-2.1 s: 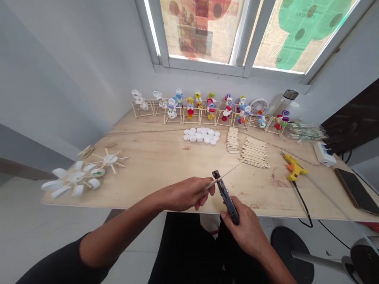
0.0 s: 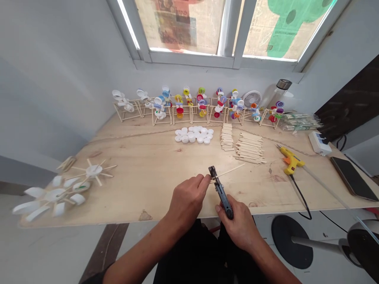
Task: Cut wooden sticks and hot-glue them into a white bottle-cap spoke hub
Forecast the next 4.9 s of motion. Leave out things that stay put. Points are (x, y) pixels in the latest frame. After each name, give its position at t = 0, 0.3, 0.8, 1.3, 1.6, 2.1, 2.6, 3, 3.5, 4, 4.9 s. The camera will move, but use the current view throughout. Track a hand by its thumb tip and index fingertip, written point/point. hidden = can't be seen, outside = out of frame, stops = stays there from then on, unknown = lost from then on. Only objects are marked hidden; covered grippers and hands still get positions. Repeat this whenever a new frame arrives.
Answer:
black cutting shears: (221, 193) (219, 191) (214, 188) (215, 186) (215, 187) (215, 190) (218, 193) (218, 193) (215, 189) (214, 185) (217, 193)
bunch of thin wooden sticks: (221, 175) (220, 173) (217, 170) (218, 168) (218, 169) (220, 172) (224, 176) (224, 176) (218, 170) (217, 167) (221, 178)
left hand: (202, 184)/(209, 181) (201, 183)/(208, 177) (201, 177)/(205, 174) (202, 174)/(206, 172) (202, 175)/(206, 173) (202, 179)/(208, 175) (204, 182)/(210, 182) (207, 182)/(210, 183) (202, 178)/(207, 177) (202, 173)/(207, 171) (205, 184)/(211, 183)
right hand: (219, 207)/(222, 213) (217, 203)/(221, 209) (214, 199)/(218, 206) (215, 198)/(218, 204) (215, 200)/(218, 204) (215, 208)/(217, 209) (221, 208)/(219, 206) (222, 206)/(221, 205) (217, 200)/(220, 204) (217, 198)/(219, 201) (221, 207)/(221, 209)

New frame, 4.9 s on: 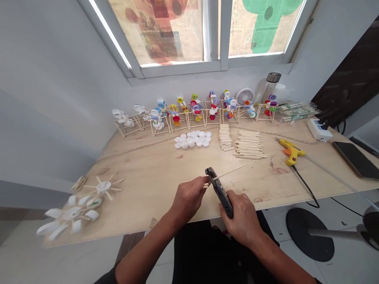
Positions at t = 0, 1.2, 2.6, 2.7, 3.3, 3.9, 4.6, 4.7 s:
black cutting shears: (220, 192) (219, 187) (215, 185) (215, 186) (217, 191) (215, 187) (216, 190) (216, 190)
bunch of thin wooden sticks: (220, 177) (220, 170) (214, 169) (214, 169) (216, 176) (214, 170) (215, 174) (215, 175)
left hand: (205, 185)/(212, 183) (205, 176)/(208, 173) (200, 180)/(207, 178) (200, 179)/(207, 176) (203, 185)/(208, 186) (201, 181)/(207, 181) (208, 180)/(207, 191) (208, 179)/(206, 191)
right hand: (224, 205)/(225, 207) (222, 200)/(224, 203) (220, 199)/(222, 202) (220, 198)/(223, 201) (222, 205)/(223, 206) (220, 201)/(223, 202) (220, 204)/(224, 207) (220, 204)/(224, 206)

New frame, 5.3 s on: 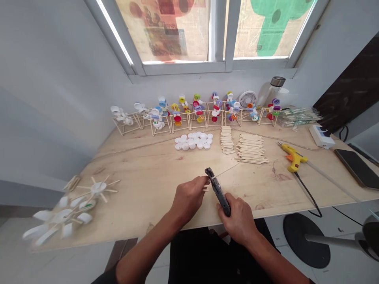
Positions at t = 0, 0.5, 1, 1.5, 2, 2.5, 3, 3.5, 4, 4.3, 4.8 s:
black cutting shears: (219, 192) (218, 197) (218, 196) (217, 191) (218, 194) (219, 193) (218, 192) (219, 192) (221, 190) (216, 209) (212, 217)
bunch of thin wooden sticks: (217, 176) (219, 181) (216, 179) (216, 173) (215, 177) (218, 176) (217, 176) (218, 177) (192, 177) (194, 167) (212, 187)
left hand: (204, 185)/(209, 184) (211, 186)/(209, 199) (210, 183)/(209, 195) (206, 179)/(207, 187) (204, 185)/(208, 190) (207, 183)/(210, 189) (202, 187)/(207, 189) (204, 187)/(207, 188) (195, 177)/(197, 182) (209, 171)/(204, 177) (229, 194)/(213, 198)
right hand: (221, 205)/(224, 209) (221, 211)/(223, 213) (220, 210)/(222, 211) (220, 204)/(222, 208) (220, 208)/(222, 211) (221, 207)/(223, 210) (221, 207)/(223, 209) (223, 207)/(224, 209) (224, 205)/(227, 209) (222, 226)/(228, 229) (226, 234)/(227, 233)

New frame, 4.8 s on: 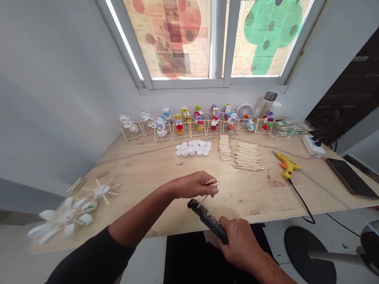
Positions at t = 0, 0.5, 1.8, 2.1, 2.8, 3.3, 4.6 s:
black cutting shears: (208, 220) (225, 237) (301, 154) (297, 153) (295, 149) (297, 153) (284, 163)
bunch of thin wooden sticks: (208, 187) (189, 177) (192, 185) (192, 183) (229, 181) hidden hidden
yellow hot glue gun: (288, 165) (288, 165) (288, 165) (288, 165) (288, 165) (289, 162) (285, 180)
left hand: (223, 193)/(209, 198) (198, 169)/(198, 176) (199, 182)/(197, 183) (201, 181)/(198, 183) (237, 183)/(235, 187) (295, 175)/(284, 170) (276, 196)/(271, 193)
right hand: (221, 236)/(222, 236) (232, 259)/(230, 240) (295, 155)/(303, 152) (290, 154)/(300, 151) (288, 151)/(297, 149) (292, 155)/(300, 151) (285, 165)/(292, 161)

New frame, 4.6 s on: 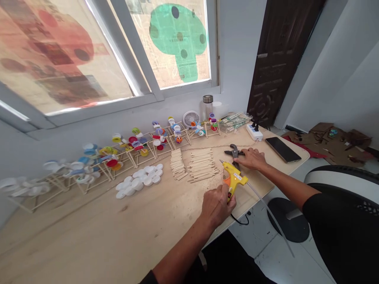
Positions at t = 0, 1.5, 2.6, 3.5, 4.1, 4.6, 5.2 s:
bunch of thin wooden sticks: hidden hidden hidden (209, 211) (171, 280) outside outside
yellow hot glue gun: (234, 177) (246, 160) (247, 160) (249, 163) stops
left hand: (231, 197)/(228, 194) (245, 174)/(241, 170) (252, 170)/(246, 169) (203, 193)/(210, 199) (170, 277)/(181, 266) outside outside
right hand: (235, 159)/(242, 152) (262, 167)/(262, 174) (263, 165)/(265, 172) (209, 222)/(218, 233) outside outside outside

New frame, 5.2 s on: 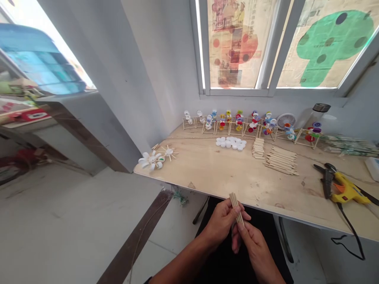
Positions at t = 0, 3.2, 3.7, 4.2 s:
bunch of thin wooden sticks: (237, 211) hidden hidden (241, 183)
spoked wheel with white paddles: (152, 160) (152, 160) (154, 157) (163, 147)
left hand: (242, 206)/(244, 211) (157, 140)/(157, 138) (164, 160)/(156, 149) (171, 147)/(167, 142)

